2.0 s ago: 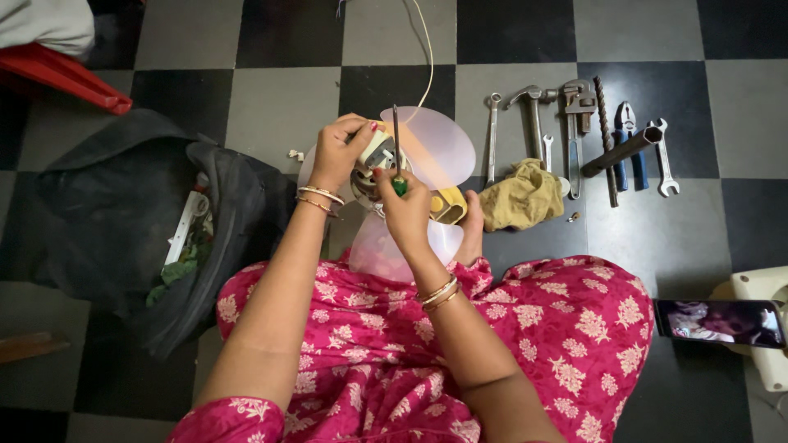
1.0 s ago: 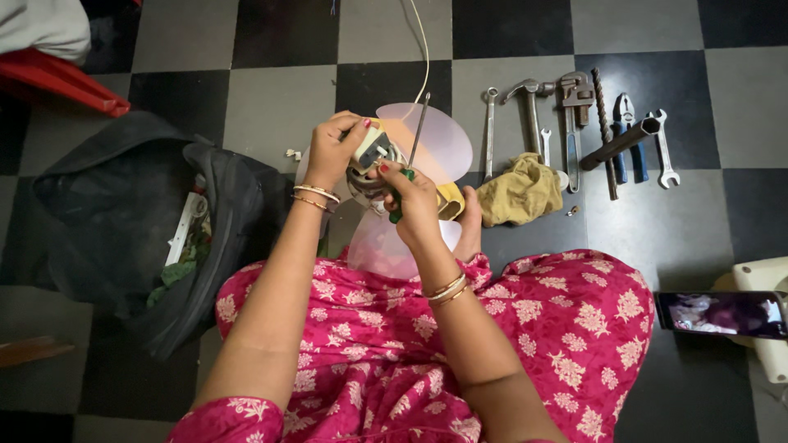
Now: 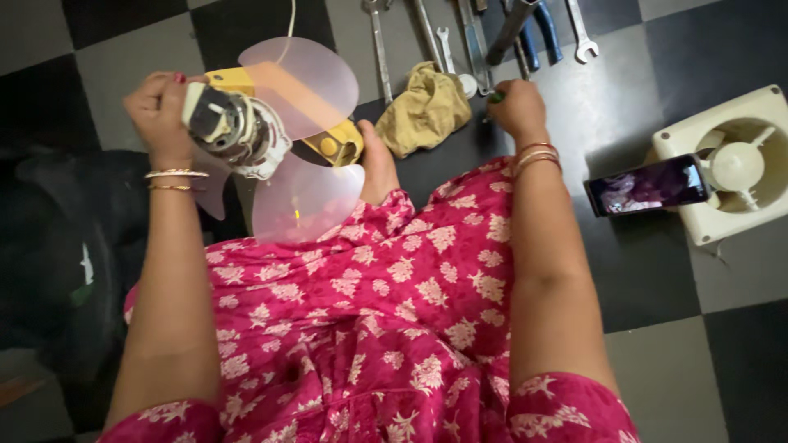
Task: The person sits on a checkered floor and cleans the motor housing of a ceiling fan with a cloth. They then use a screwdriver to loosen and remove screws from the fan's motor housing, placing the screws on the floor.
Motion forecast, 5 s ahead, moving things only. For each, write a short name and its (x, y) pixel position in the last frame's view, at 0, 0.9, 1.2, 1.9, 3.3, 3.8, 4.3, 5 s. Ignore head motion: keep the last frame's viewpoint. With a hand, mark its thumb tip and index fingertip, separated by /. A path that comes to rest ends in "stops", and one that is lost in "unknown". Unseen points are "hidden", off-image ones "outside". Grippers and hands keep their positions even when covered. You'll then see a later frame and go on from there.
green-handled screwdriver: (488, 86) (520, 72) (510, 87) (424, 51) (203, 106) (399, 27) outside (388, 79)
small grey gearbox cover plate: (208, 114) (208, 114) (208, 114) (208, 114) (320, 126) (403, 90) (387, 107) (361, 142)
left hand: (180, 80)/(197, 82) (178, 86)/(190, 100) (179, 86)/(195, 96) (186, 88)/(203, 92) (200, 81)/(213, 88) (183, 58)/(184, 41) (371, 138)/(354, 69) (367, 164)/(364, 116)
right hand: (493, 99)/(496, 91) (511, 99)/(514, 95) (501, 110)/(505, 104) (434, 83)/(441, 81) (330, 151)/(321, 94) (412, 118)/(414, 67) (412, 110)/(388, 86) (370, 146)/(368, 117)

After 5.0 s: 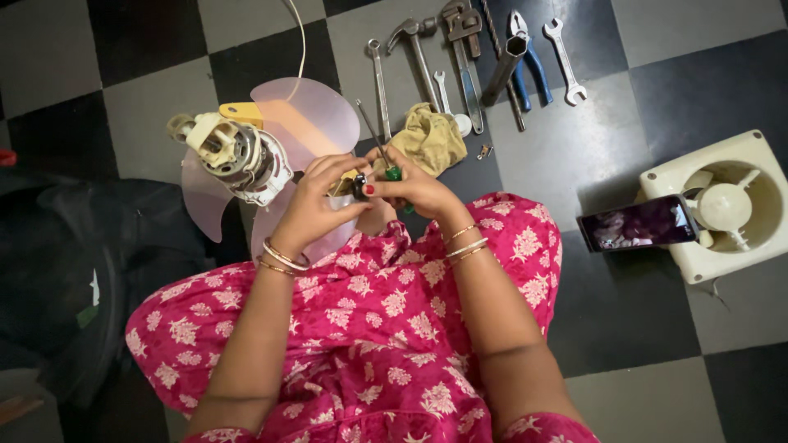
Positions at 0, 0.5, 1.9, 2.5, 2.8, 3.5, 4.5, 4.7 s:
green-handled screwdriver: (384, 156) (461, 108) (472, 135) stops
small grey gearbox cover plate: (361, 186) (326, 171) hidden hidden (222, 249) (229, 238) (295, 205) (315, 203)
yellow cloth: (430, 140) (430, 140) (430, 140) (374, 145) (309, 220) (246, 301) (295, 245) (315, 253)
left hand: (366, 207)/(364, 162) (338, 190)/(328, 155) outside outside/(80, 405) (220, 271)/(215, 220) (221, 257)/(224, 212) (283, 255)/(256, 193) (311, 258)/(309, 237)
right hand: (370, 188)/(368, 158) (463, 123)/(461, 115) (446, 137)/(456, 124) (388, 144)/(396, 134) (339, 202)/(344, 192) (251, 279)/(234, 268) (307, 234)/(297, 192) (324, 234)/(318, 190)

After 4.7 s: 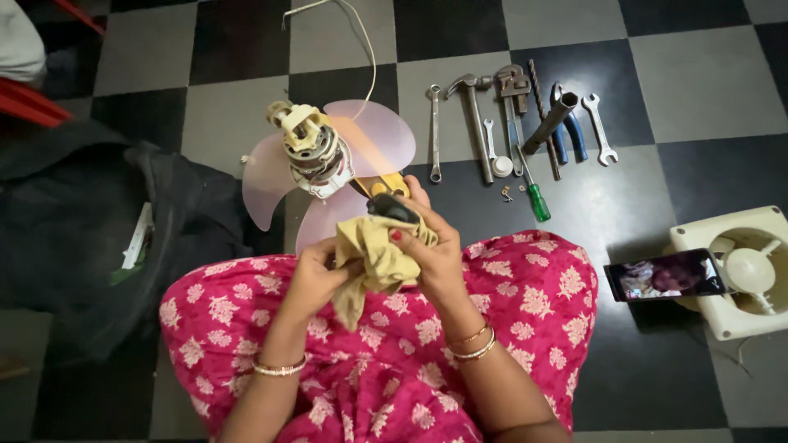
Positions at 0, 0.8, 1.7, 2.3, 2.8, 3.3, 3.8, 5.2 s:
small grey gearbox cover plate: (392, 208) (380, 228) (303, 260) (293, 264) (284, 267) (292, 255) (288, 240) (325, 241)
yellow cloth: (373, 256) (413, 208) (403, 237) (336, 251) (371, 340) (392, 392) (338, 279) (356, 220)
left hand: (361, 263)/(363, 244) (386, 250)/(366, 199) (310, 287)/(293, 237) (319, 288)/(319, 248) (265, 286)/(292, 242) (266, 276)/(295, 234) (273, 265)/(291, 215) (336, 255)/(330, 221)
right hand: (394, 236)/(396, 198) (392, 252)/(399, 233) (420, 248)/(422, 230) (328, 311)/(302, 276) (334, 373)/(370, 330) (349, 383)/(395, 330) (314, 270)/(335, 241) (360, 263)/(333, 234)

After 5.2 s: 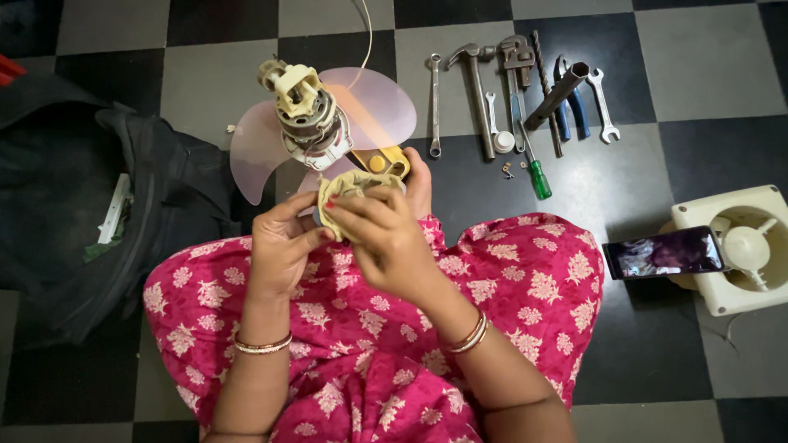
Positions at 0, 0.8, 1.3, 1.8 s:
yellow cloth: (355, 194) (360, 213) (352, 192) (355, 194)
left hand: (331, 232)/(325, 195) (332, 222)/(322, 184) (332, 229)/(324, 191) (308, 219)/(309, 180)
right hand: (358, 241)/(330, 209) (356, 249)/(347, 196) (337, 236)/(324, 202) (357, 241)/(332, 229)

